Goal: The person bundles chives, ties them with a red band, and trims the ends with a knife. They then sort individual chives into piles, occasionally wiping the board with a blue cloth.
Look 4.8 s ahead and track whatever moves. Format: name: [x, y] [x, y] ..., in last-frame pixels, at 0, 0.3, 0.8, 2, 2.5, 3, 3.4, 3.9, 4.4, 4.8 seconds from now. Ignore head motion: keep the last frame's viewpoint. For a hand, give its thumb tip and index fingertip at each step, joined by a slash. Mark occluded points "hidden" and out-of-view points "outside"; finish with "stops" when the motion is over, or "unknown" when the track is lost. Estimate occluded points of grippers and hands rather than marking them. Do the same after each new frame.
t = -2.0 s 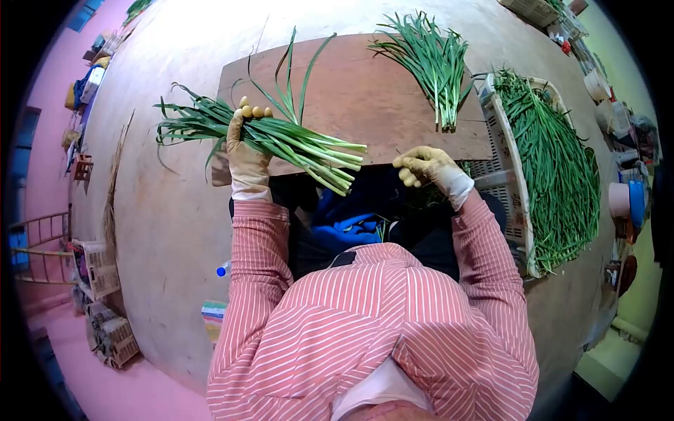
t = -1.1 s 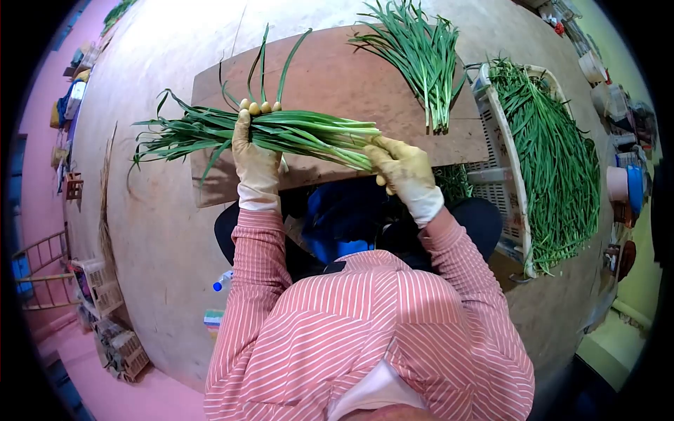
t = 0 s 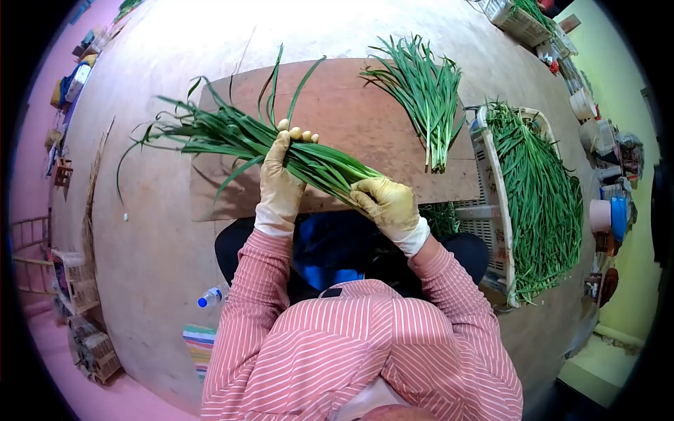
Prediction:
bunch of green chives: [276, 151] [282, 155] [286, 123] [345, 151] [339, 153] [337, 157] [345, 159] [341, 165] [337, 158] [345, 159]
single chive stalk: hidden hidden hidden hidden hidden [376, 155] [385, 157] [370, 157] [369, 118] [558, 238]
left hand: [282, 135]/[286, 125] [291, 142]/[295, 131] [314, 121]/[322, 112] [352, 211]/[365, 209] [354, 211]/[369, 215] [348, 206]/[363, 208] [339, 199]/[365, 214] [341, 204]/[369, 201] [338, 202]/[358, 200] [345, 208]/[360, 213]
right hand: [356, 193]/[358, 186] [413, 156]/[413, 163] [353, 214]/[390, 155] [351, 240]/[356, 253] [360, 129]/[359, 130] [387, 110]/[377, 117] [405, 120]/[394, 125] [380, 112]/[365, 121] [397, 87]/[383, 88] [580, 227]/[577, 208]

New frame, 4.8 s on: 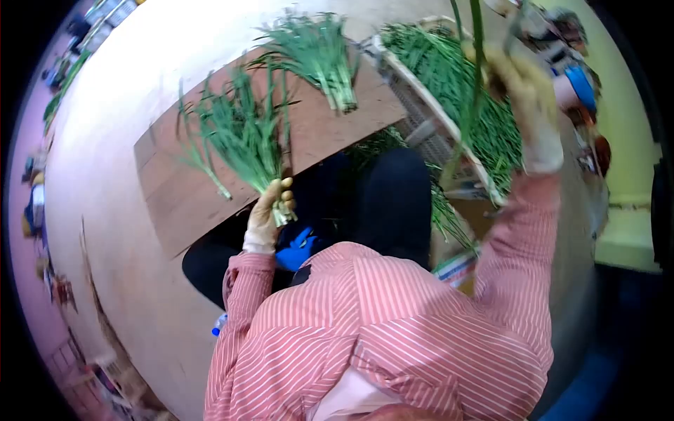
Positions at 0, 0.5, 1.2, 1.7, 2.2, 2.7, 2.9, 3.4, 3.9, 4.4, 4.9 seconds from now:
bunch of green chives: [249, 142] [244, 146] [244, 137] [239, 56] [188, 98] [193, 162] [188, 165] [182, 162] [185, 156] [179, 161] [172, 166]
left hand: [269, 184]/[286, 181] [279, 172]/[292, 161] [292, 177]/[297, 168] [254, 138]/[214, 97] [233, 136]/[234, 123] [203, 154]/[205, 142] [188, 157]/[186, 147] [179, 156]/[180, 144] [189, 153]/[189, 136] [180, 154]/[178, 140] [164, 161]/[160, 146]
right hand: [492, 71]/[473, 52] [311, 185]/[330, 186] [280, 167]/[286, 163] [228, 128]/[221, 111] [196, 139]/[191, 100] [267, 156]/[267, 160] [297, 127]/[295, 134] [257, 139]/[260, 132] [269, 137]/[266, 138] [260, 145]/[259, 146] [255, 147]/[256, 143]

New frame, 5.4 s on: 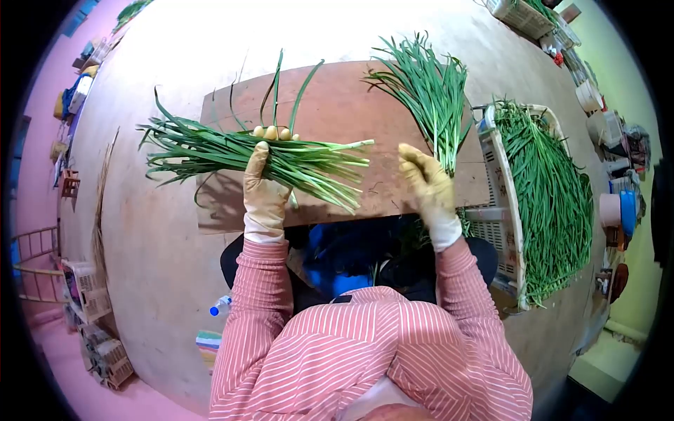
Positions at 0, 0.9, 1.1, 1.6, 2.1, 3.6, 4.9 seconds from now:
bunch of green chives: [263, 157] [350, 127] [339, 133] [341, 154] [347, 163] [328, 116] [340, 132]
left hand: [263, 149]/[260, 131] [377, 182]/[383, 189] [386, 180]/[394, 186] [375, 201]/[387, 200] [364, 184]/[384, 188] [345, 118]/[354, 113] [321, 215]/[321, 201]
right hand: [403, 167]/[405, 150] [380, 199]/[392, 183] [380, 207]/[384, 201] [380, 229]/[390, 222] [362, 239]/[360, 252] [367, 200]/[368, 175] [357, 257]/[358, 253]

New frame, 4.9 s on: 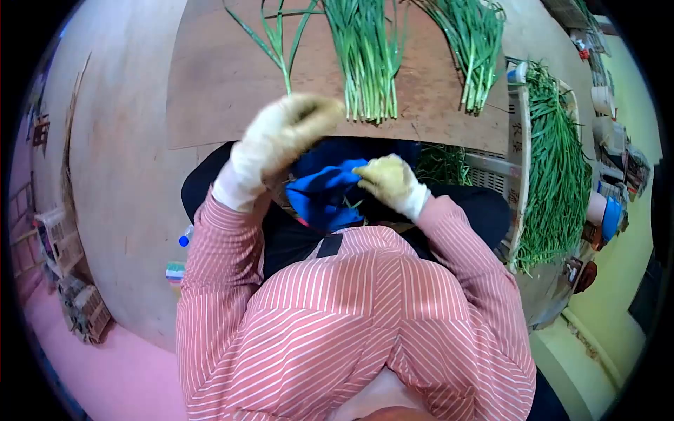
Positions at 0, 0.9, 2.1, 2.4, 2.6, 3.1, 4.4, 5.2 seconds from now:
blue cloth: [326, 193] [365, 201] [409, 231] [397, 208] [395, 207] [388, 150] [402, 162] [341, 188]
left hand: [340, 124]/[337, 107] [352, 140]/[368, 155] [373, 177]/[381, 164] [387, 226]/[393, 214] [397, 157]/[387, 145] [385, 56]/[397, 38] [384, 55]/[396, 42] [367, 20]/[370, 2]
right hand: [360, 184]/[363, 178] [411, 213]/[413, 189] [453, 219]/[444, 200] [392, 217]/[416, 173] [437, 188]/[449, 160] [374, 127]/[368, 116] [397, 153]/[396, 131] [356, 154]/[376, 160]

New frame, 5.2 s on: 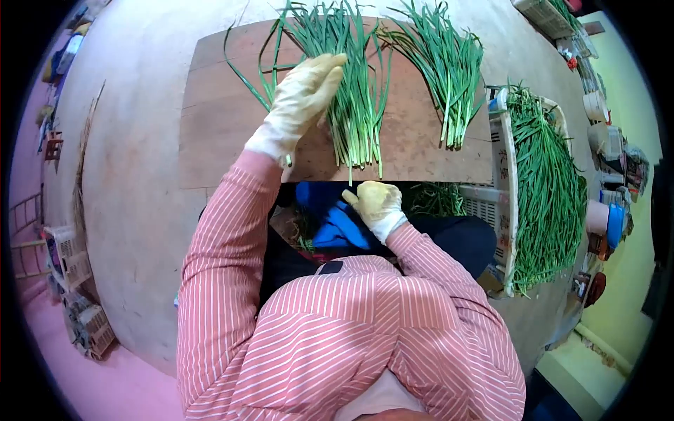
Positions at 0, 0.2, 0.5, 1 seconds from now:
left hand: [342, 78]/[345, 60] [305, 104]/[307, 94] [327, 121]/[322, 120] [360, 117]/[365, 115]
right hand: [345, 196]/[364, 200] [343, 176]/[361, 181] [372, 132]/[388, 138] [354, 132]/[360, 122]

